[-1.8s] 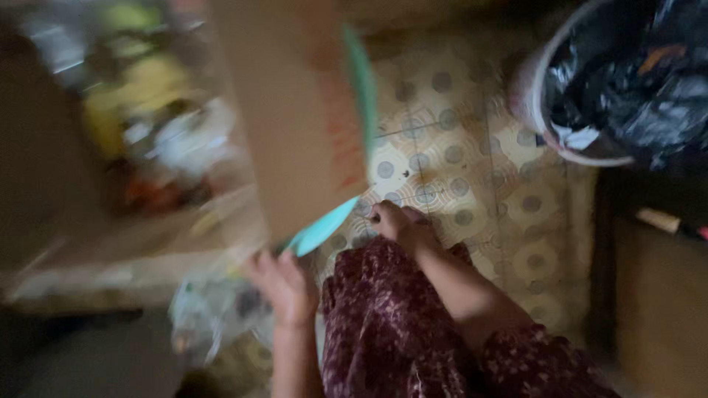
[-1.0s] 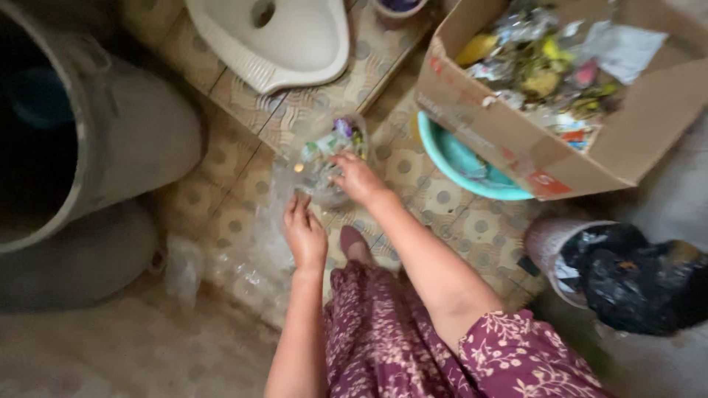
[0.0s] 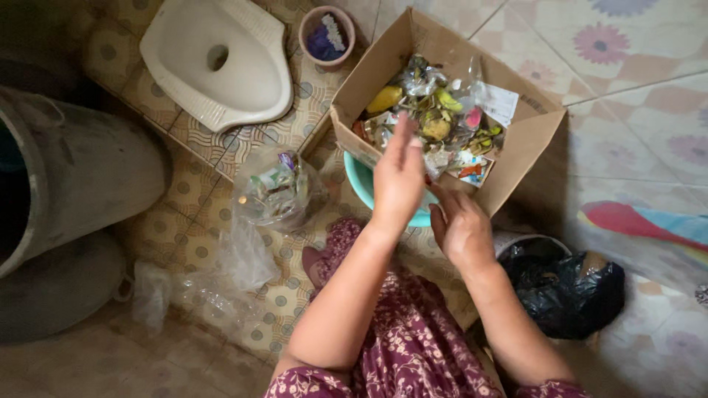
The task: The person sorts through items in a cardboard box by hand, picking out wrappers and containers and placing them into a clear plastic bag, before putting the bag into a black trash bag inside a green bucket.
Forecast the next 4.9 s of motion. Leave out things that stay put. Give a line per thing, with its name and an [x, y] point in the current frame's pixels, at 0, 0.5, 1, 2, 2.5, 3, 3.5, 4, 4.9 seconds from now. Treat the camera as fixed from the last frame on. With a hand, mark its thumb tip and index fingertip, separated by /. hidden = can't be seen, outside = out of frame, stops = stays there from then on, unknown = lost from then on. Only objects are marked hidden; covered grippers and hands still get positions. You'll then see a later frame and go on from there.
brown cardboard box: [446, 116] [433, 134] [446, 131] [451, 133] [436, 129] [392, 173] stops
clear plastic bag of bottles and cartons: [277, 188] [277, 188] [277, 188] [277, 188] [277, 188] [277, 188] [277, 188] [289, 197] [278, 203]
left hand: [416, 150]/[403, 125] [384, 182]/[359, 160] [386, 202]/[368, 176] [405, 195]/[372, 167] [416, 158]/[378, 153] [307, 255]/[305, 250] [281, 268]/[282, 264] [271, 214]/[271, 212] [282, 235]/[281, 231]
right hand: [434, 207]/[434, 185] [449, 161]/[462, 134] [406, 112]/[420, 80] [429, 110]/[440, 69] [440, 96]/[447, 70] unknown

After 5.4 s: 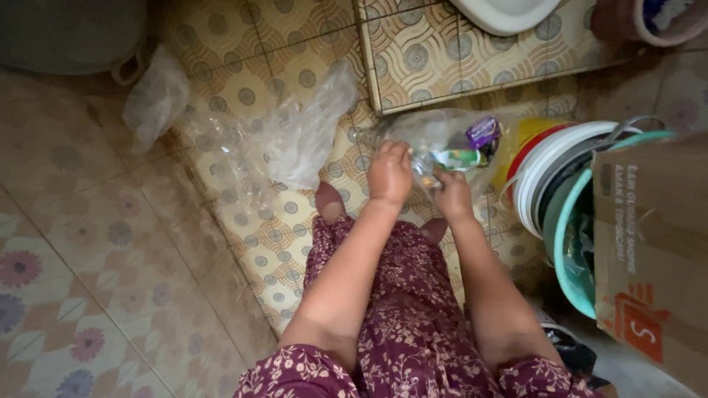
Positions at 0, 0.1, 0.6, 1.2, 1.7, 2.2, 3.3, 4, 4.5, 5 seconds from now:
clear plastic bag of bottles and cartons: [448, 147] [447, 146] [467, 93] stops
translucent white plastic bag: [310, 135] [310, 135] [310, 135] [345, 75] [363, 186] [475, 283] [666, 274] [692, 278] [640, 202] [621, 229]
left hand: [406, 153]/[407, 148] [404, 149]/[405, 144] [368, 145]/[364, 137] [331, 123]/[327, 117] [430, 204]/[416, 187] [529, 287]/[523, 248] [572, 260]/[546, 237] [603, 136]/[599, 104] [576, 123]/[560, 103] [577, 138]/[558, 121]
right hand: [439, 187]/[435, 169] [440, 188]/[437, 168] [466, 157]/[472, 131] [447, 142]/[434, 128] [442, 199]/[436, 170] [553, 254]/[610, 233] [541, 231]/[569, 190] outside [598, 175]/[638, 150] [568, 212]/[652, 169]

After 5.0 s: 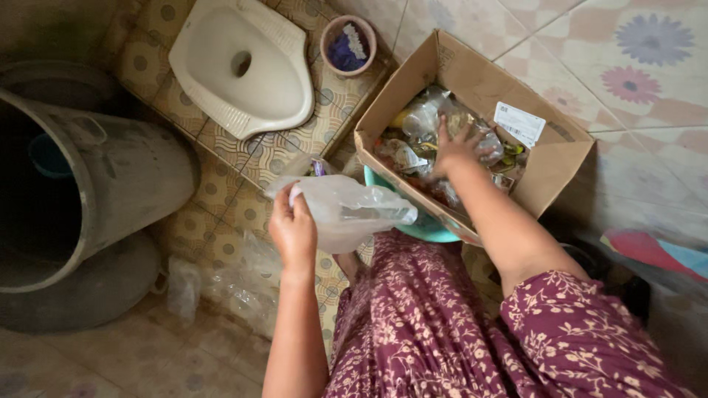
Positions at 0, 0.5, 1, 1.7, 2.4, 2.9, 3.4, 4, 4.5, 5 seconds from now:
translucent white plastic bag: [345, 210] [350, 209] [355, 216] [336, 191] [351, 202] [344, 202] [341, 204] [333, 194] [341, 149] [348, 100]
bunch of wrappers and vegetable scraps: hidden hidden hidden hidden [446, 138] [439, 136] [437, 133] [447, 136] [500, 119] [540, 154]
left hand: [297, 191]/[296, 185] [302, 192]/[303, 186] [304, 193]/[304, 187] [268, 175]/[267, 166] [280, 187]/[279, 177] [278, 186]/[281, 176] [277, 189]/[280, 179] [257, 172]/[258, 164] [379, 98]/[356, 59] [444, 27]/[417, 42]
right hand: [420, 180]/[447, 114] [427, 170]/[449, 117] [439, 166]/[452, 121] [477, 143]/[485, 125] [422, 170]/[441, 120] [431, 159]/[439, 122] [433, 154]/[444, 118] [463, 143]/[479, 115] [512, 141]/[522, 117] [550, 170]/[558, 132]

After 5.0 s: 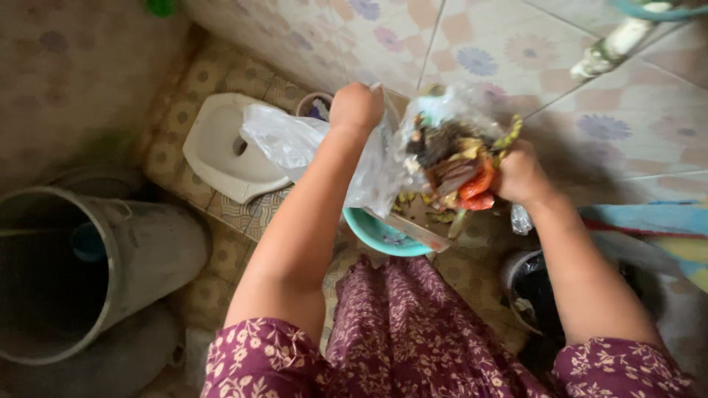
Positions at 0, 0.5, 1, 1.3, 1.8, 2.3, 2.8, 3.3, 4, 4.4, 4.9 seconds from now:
translucent white plastic bag: [321, 149] [343, 91] [349, 104] [345, 125] [361, 132] [360, 140] [356, 145] [379, 144] [317, 132] [246, 185] [266, 283]
bunch of wrappers and vegetable scraps: [456, 155] [425, 179] [441, 166] [445, 169] [429, 154] [436, 148] [419, 145] [393, 139] [313, 121] [234, 190] hidden
pale green lemongrass stalk: hidden hidden [424, 191] [470, 145] [422, 141] [441, 148] [464, 157] hidden hidden [469, 171] [320, 214]
left hand: [378, 86]/[365, 101] [419, 122]/[421, 118] [411, 188]/[421, 153] [413, 198]/[414, 155] [409, 179]/[412, 153] [424, 153]/[432, 136] [412, 139]/[428, 122] [379, 118]/[388, 111] [211, 121]/[230, 107] [170, 207]/[184, 196] [215, 310]/[221, 294]
right hand: [465, 164]/[462, 136] [442, 181]/[444, 163] [446, 151]/[447, 147] [448, 149]/[436, 151] [432, 153]/[429, 146] [412, 144]/[410, 138] [399, 151]/[397, 145] [446, 173]/[454, 145] [457, 183]/[464, 185] [444, 177]/[442, 171] [328, 211]/[326, 207]

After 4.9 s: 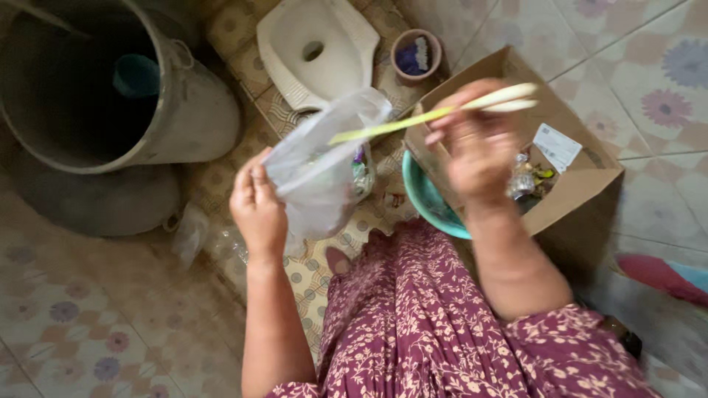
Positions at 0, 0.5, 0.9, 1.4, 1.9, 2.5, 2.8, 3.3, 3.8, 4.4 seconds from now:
translucent white plastic bag: [321, 166] [329, 218] [323, 262] [306, 246] [322, 236] [325, 239] [340, 226] [350, 193] [352, 170] [358, 180]
bunch of wrappers and vegetable scraps: hidden hidden hidden hidden hidden hidden hidden [334, 187] [346, 172] [348, 176]
pale green lemongrass stalk: [442, 113] [320, 220] [323, 271] hidden hidden [354, 225] [368, 209] [395, 178] [386, 149] [392, 161]
small brown wrapper: [394, 200] [394, 200] [394, 200] [391, 211] [388, 220] [314, 243] hidden hidden hidden hidden
left hand: [262, 166]/[271, 154] [267, 249]/[273, 234] [279, 276]/[281, 264] [272, 264]/[275, 263] [297, 257]/[294, 256] [296, 251]/[307, 251] [287, 220]/[302, 220] [286, 189]/[300, 187] [302, 183]/[314, 181] [307, 188]/[319, 187]
right hand: [453, 113]/[456, 107] [315, 238]/[311, 227] [394, 244]/[389, 242] [407, 221]/[411, 213] [392, 224]/[398, 218] [321, 253]/[320, 233] [356, 254]/[362, 247] [520, 160]/[529, 150] [442, 148]/[464, 126] [413, 146]/[441, 124]

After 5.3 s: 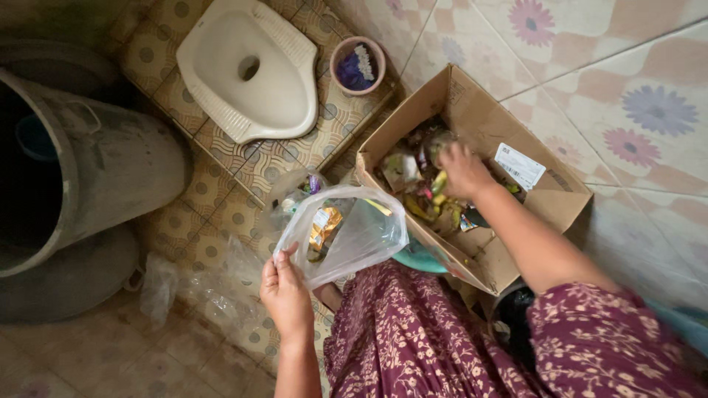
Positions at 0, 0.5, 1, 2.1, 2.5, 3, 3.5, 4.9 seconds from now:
translucent white plastic bag: [341, 234] [340, 228] [343, 225] [334, 238] [341, 235] [342, 234] [340, 249] [348, 258]
pale green lemongrass stalk: [376, 206] [370, 199] [372, 199] [367, 210] [383, 215] [382, 215] [379, 228] hidden
crumpled white wrapper with scraps: [405, 168] [405, 168] [405, 168] [405, 168] [387, 149] [385, 156] [420, 176] [351, 292]
left hand: [281, 254]/[295, 246] [282, 250]/[297, 243] [285, 248]/[298, 239] [273, 260]/[287, 251] [279, 261]/[291, 251] [281, 256]/[294, 246] [277, 264]/[291, 255] [297, 267]/[314, 259]
right hand: [447, 191]/[439, 160] [428, 164]/[433, 116] [448, 153]/[456, 125] [400, 173]/[425, 126] [378, 157]/[412, 114] [395, 167]/[394, 144] [434, 189]/[440, 179] [365, 245]/[364, 229]

